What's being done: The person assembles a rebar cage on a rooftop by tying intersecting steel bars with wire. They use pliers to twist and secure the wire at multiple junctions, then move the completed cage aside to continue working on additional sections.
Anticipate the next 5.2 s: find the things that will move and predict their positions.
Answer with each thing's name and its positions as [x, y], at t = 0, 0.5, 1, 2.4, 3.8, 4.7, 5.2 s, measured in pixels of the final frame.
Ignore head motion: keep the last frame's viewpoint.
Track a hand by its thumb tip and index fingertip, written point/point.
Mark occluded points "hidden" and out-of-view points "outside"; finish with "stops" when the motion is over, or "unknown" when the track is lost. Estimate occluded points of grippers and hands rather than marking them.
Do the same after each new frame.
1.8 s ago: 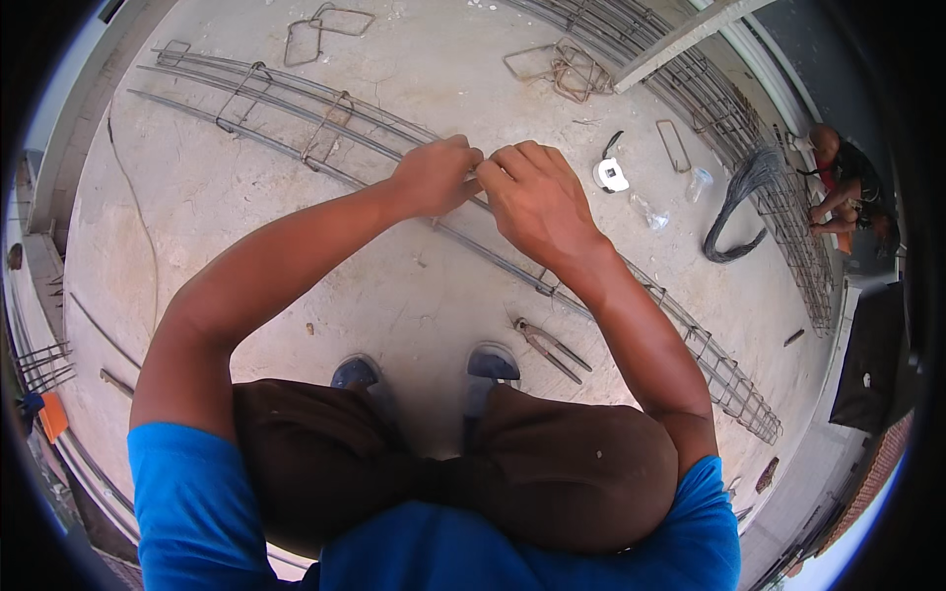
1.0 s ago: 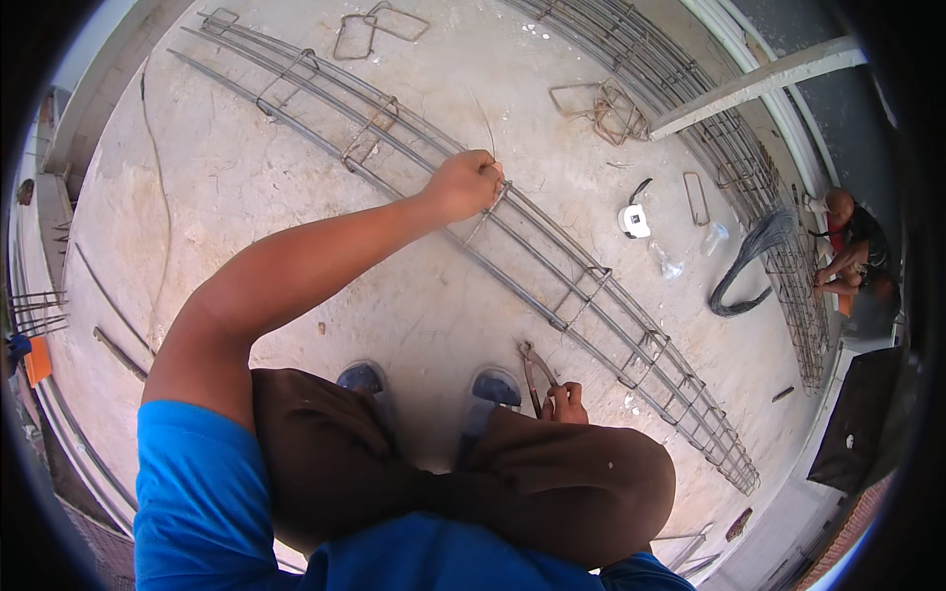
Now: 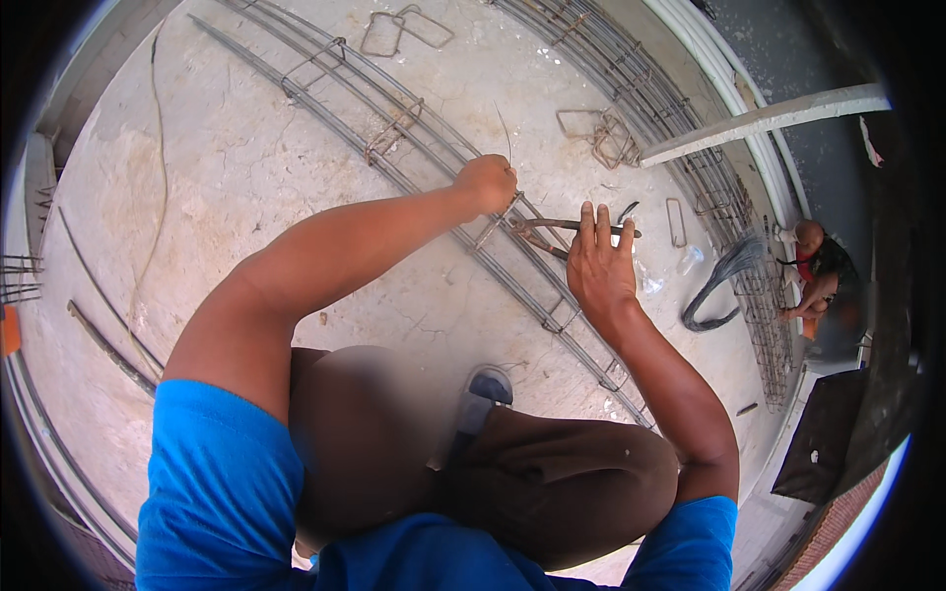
steel tying pliers: [562, 235] [555, 228] [562, 191] [583, 245] [590, 238] [582, 245] [583, 238]
short piece of thin tie wire: [508, 148] [535, 162] hidden hidden hidden hidden hidden
left hand: [510, 175]/[508, 187] [531, 178]/[521, 186] [547, 201]/[543, 192] [568, 253]/[576, 229] [578, 259]/[584, 234] [564, 259]/[593, 224] [574, 251]/[582, 231]
right hand: [583, 257]/[588, 232] [579, 249]/[582, 226] [586, 190]/[587, 188] [596, 274]/[603, 270] [597, 259]/[606, 228] [589, 271]/[604, 260] [608, 238]/[604, 219]

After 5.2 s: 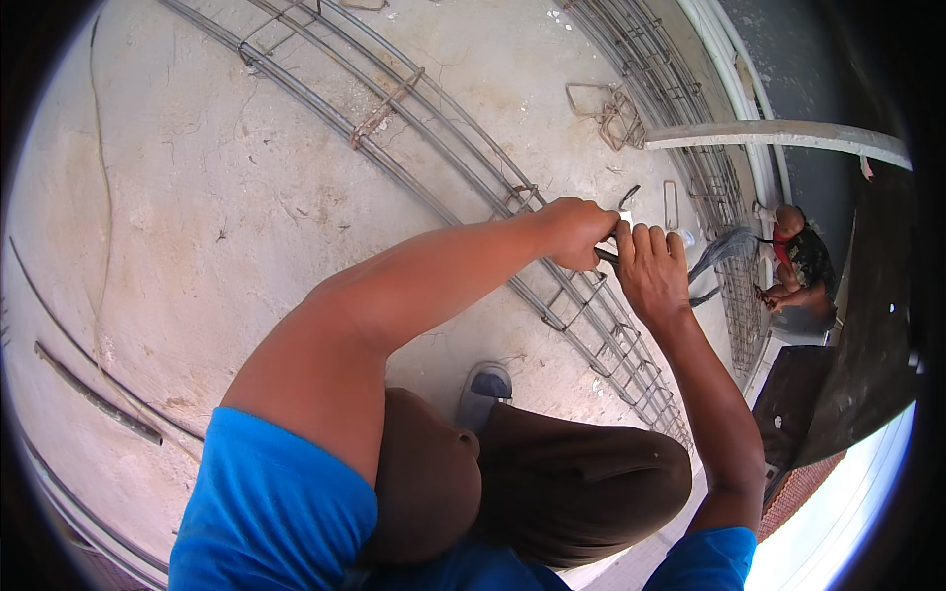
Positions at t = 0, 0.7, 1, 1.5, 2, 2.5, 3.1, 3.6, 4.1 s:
steel tying pliers: [606, 250] [574, 243] [524, 296] [458, 326] [499, 248] [497, 283] [475, 298] stops
short piece of thin tie wire: hidden [556, 221] [514, 213] [421, 198] [491, 100] [330, 115] [418, 109] [400, 103] [394, 103]
left hand: [590, 257]/[600, 235] [556, 228]/[553, 224] [506, 274]/[502, 267] [429, 188]/[422, 169] [493, 102]/[476, 83] [331, 116]/[326, 121] [407, 122]/[402, 133] [402, 110]/[407, 124] [365, 144]/[359, 150]
right hand: [630, 252]/[629, 231] [613, 263]/[623, 257] [569, 323]/[581, 268] [519, 360]/[523, 352] [556, 296]/[559, 296] [543, 302]/[551, 284] [450, 95]/[431, 88] [405, 100]/[412, 106] [405, 93]/[407, 94]

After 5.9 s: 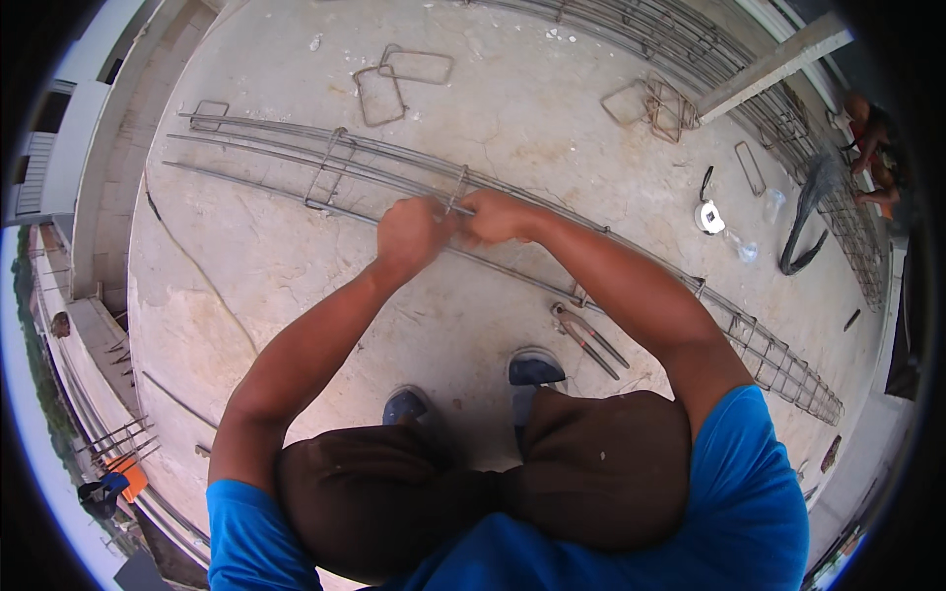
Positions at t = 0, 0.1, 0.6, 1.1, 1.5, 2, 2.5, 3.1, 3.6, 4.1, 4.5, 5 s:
steel tying pliers: [587, 338] [587, 338] [587, 338] [587, 338] [587, 338] [587, 338] [587, 338] [587, 338] [587, 338] [592, 333] [622, 284] [520, 171]
short piece of thin tie wire: [451, 208] [452, 212] [456, 208] [459, 198] [455, 203] [452, 168] [463, 191] [412, 143] [396, 208] [524, 223] [493, 224] [505, 205]
left hand: [456, 217]/[437, 214] [457, 217]/[438, 215] [457, 216]/[440, 212] [460, 216]/[447, 209] [446, 212]/[432, 212] [453, 166]/[444, 178] [458, 207]/[451, 197] [411, 133]/[400, 149] [392, 215]/[390, 212] [523, 213]/[530, 218] [488, 204]/[495, 210] [504, 199]/[514, 202]
right hand: [460, 227]/[456, 224] [462, 222]/[456, 225] [462, 202]/[456, 215] [467, 191]/[474, 181] [462, 209]/[461, 189] [459, 193]/[459, 188] [478, 187]/[475, 185] [440, 194]/[440, 192] [541, 279]/[551, 273] [600, 367]/[611, 355] [629, 312]/[646, 321] [552, 171]/[548, 145]

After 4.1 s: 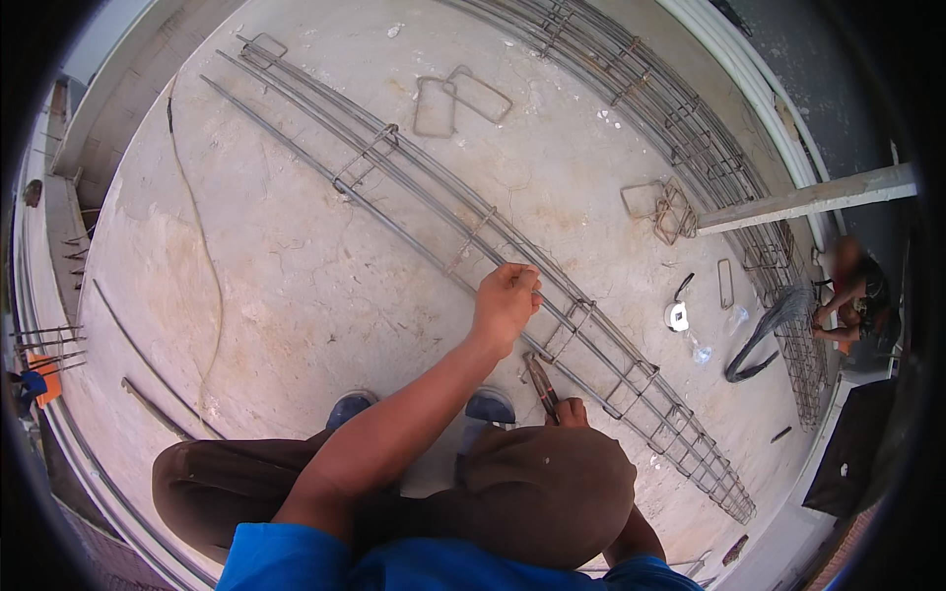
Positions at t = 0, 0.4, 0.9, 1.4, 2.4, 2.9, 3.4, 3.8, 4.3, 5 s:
steel tying pliers: [544, 389] [597, 354] [548, 232] [543, 228] [562, 246] [563, 240] [555, 253] [562, 243] [560, 266] [627, 311]
short piece of thin tie wire: [529, 276] [499, 267] [512, 253] [516, 251] hidden hidden hidden hidden hidden hidden
left hand: [533, 268]/[535, 274] [503, 248]/[504, 255] [514, 248]/[520, 253] [522, 248]/[529, 244] [542, 212]/[557, 227] [540, 204]/[558, 221] [525, 213]/[543, 238] [536, 210]/[561, 225] [556, 222]/[574, 239] [564, 294]/[593, 306]
right hand: [544, 421]/[556, 412] [596, 379]/[608, 390] [577, 243]/[579, 219] [574, 223]/[578, 217] [603, 232]/[595, 224] [605, 220]/[599, 214] [590, 285]/[604, 250] [608, 241]/[609, 230] [595, 307]/[611, 302] [629, 339]/[643, 366]

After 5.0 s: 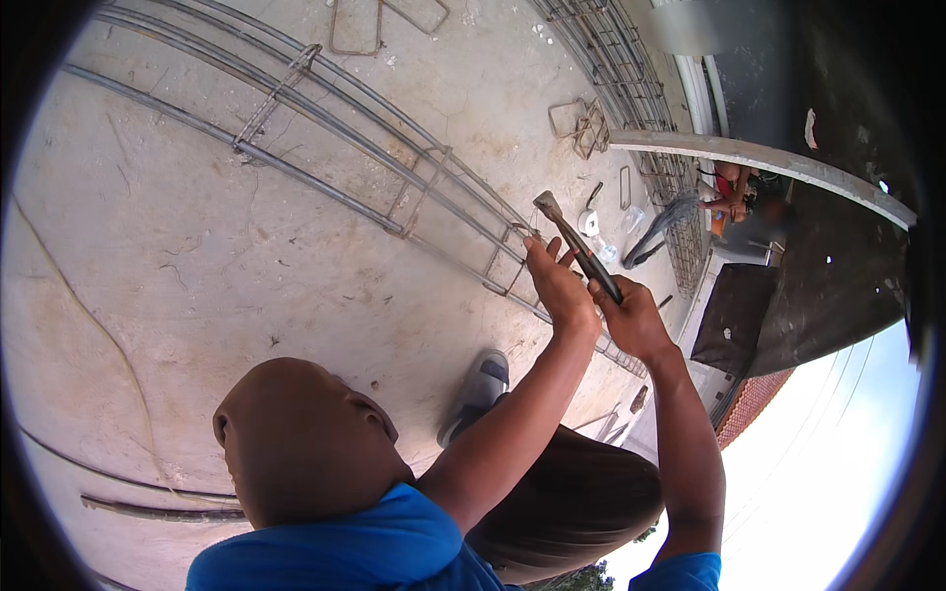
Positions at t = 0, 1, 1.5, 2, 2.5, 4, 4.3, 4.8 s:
steel tying pliers: [581, 250] [534, 298] [578, 376] [607, 383] [648, 382] [613, 287] [616, 290] [618, 299]
bent bundle of gray tie wire: [647, 236] [647, 236] [647, 236] [647, 236] [628, 229] [643, 244] stops
left hand: [526, 241]/[539, 238] [550, 328]/[549, 331] [567, 350]/[560, 341] [624, 281]/[620, 271] [614, 264]/[611, 253] [623, 279]/[622, 260] stops
right hand: [593, 283]/[601, 301] [544, 319]/[542, 310] [569, 382]/[567, 379] [611, 371]/[607, 374] [647, 382]/[640, 385] [624, 278]/[620, 274] [625, 284]/[623, 281] [628, 293]/[626, 288]

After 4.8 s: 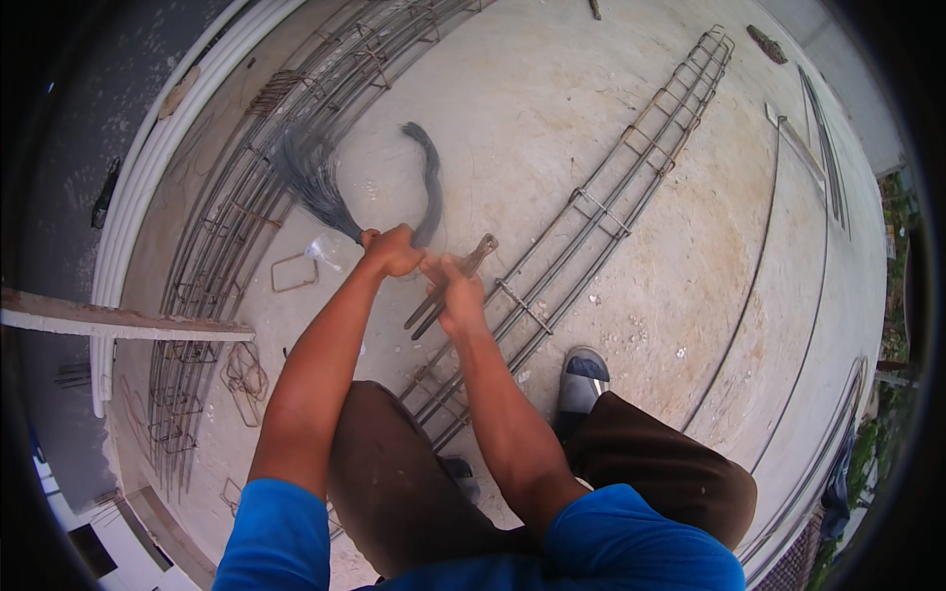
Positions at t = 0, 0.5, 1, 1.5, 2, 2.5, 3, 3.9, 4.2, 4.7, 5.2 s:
steel tying pliers: [451, 287] [450, 289] [483, 304] [723, 266] [886, 152] hidden hidden hidden hidden hidden hidden
long thin strands of tie wire: [429, 269] [430, 279] [460, 298] [687, 270] [862, 145] [804, 583] hidden hidden hidden hidden hidden
left hand: [428, 254]/[406, 237] [426, 256]/[404, 239] [421, 250]/[402, 241] [419, 245]/[402, 233] [477, 149]/[464, 169] [857, 85]/[653, 148] unknown
right hand: [445, 256]/[439, 256] [446, 260]/[438, 262] [490, 271]/[483, 276] [731, 229]/[725, 233] unknown

